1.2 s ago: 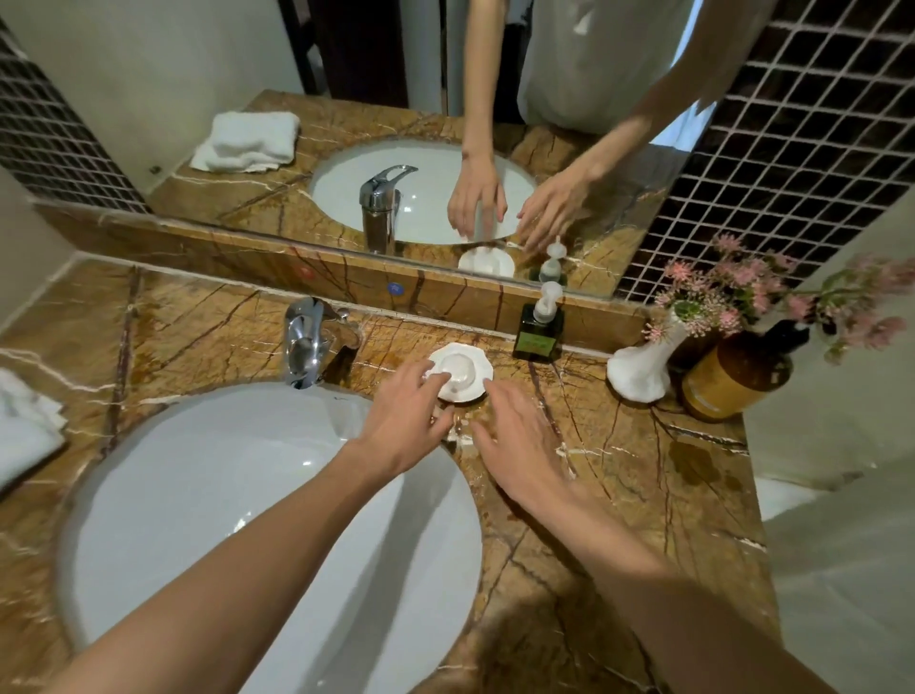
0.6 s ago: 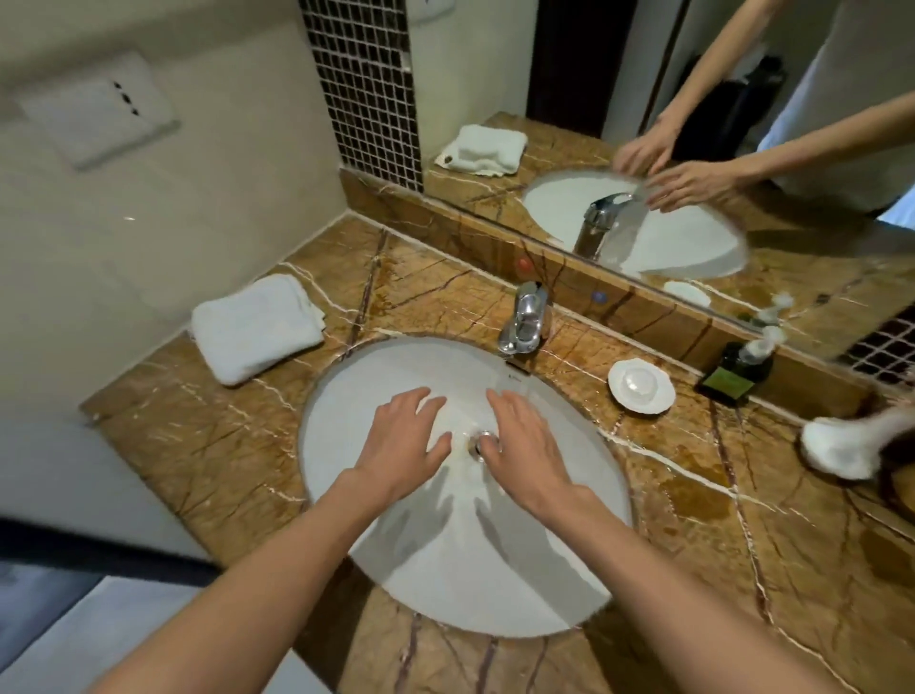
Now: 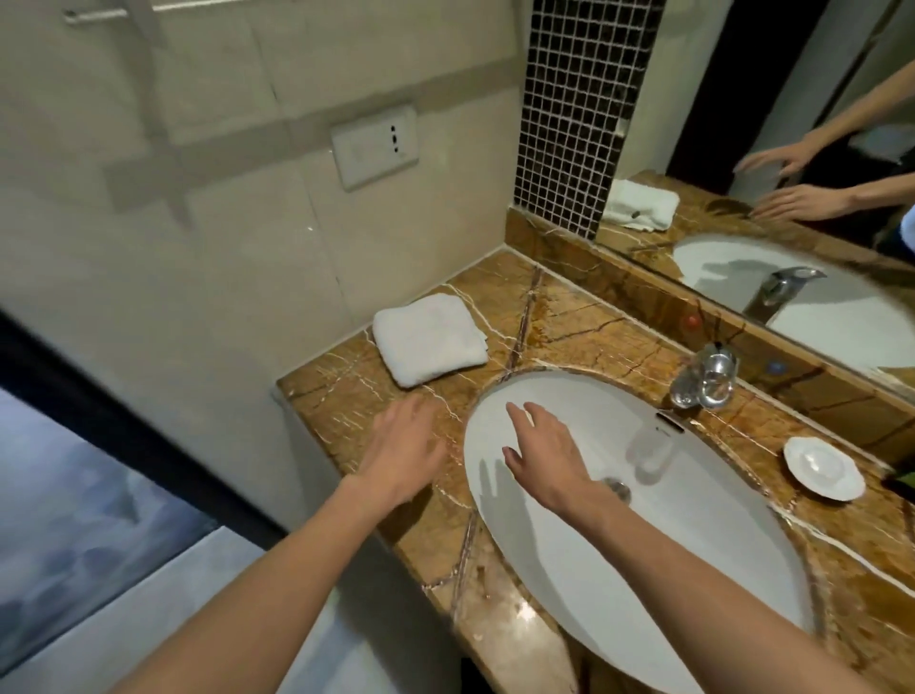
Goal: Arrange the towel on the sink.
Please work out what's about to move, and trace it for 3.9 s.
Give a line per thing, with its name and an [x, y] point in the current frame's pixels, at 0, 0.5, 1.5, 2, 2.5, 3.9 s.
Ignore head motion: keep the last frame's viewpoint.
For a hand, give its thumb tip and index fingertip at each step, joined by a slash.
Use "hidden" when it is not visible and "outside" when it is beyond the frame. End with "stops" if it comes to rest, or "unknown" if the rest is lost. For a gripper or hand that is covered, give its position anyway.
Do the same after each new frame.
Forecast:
white folded towel: [429, 339] [429, 339] [424, 357] [441, 379] [442, 376] [427, 368]
left hand: [443, 435]/[439, 398] [421, 374]/[414, 344] [428, 323]/[421, 303] [433, 324]/[418, 317] [420, 320]/[403, 313] [450, 342]/[446, 325]
right hand: [507, 445]/[512, 404] [468, 370]/[468, 342] [454, 329]/[458, 331] [461, 327]/[470, 328] [461, 318]/[471, 312] [452, 342]/[466, 318]

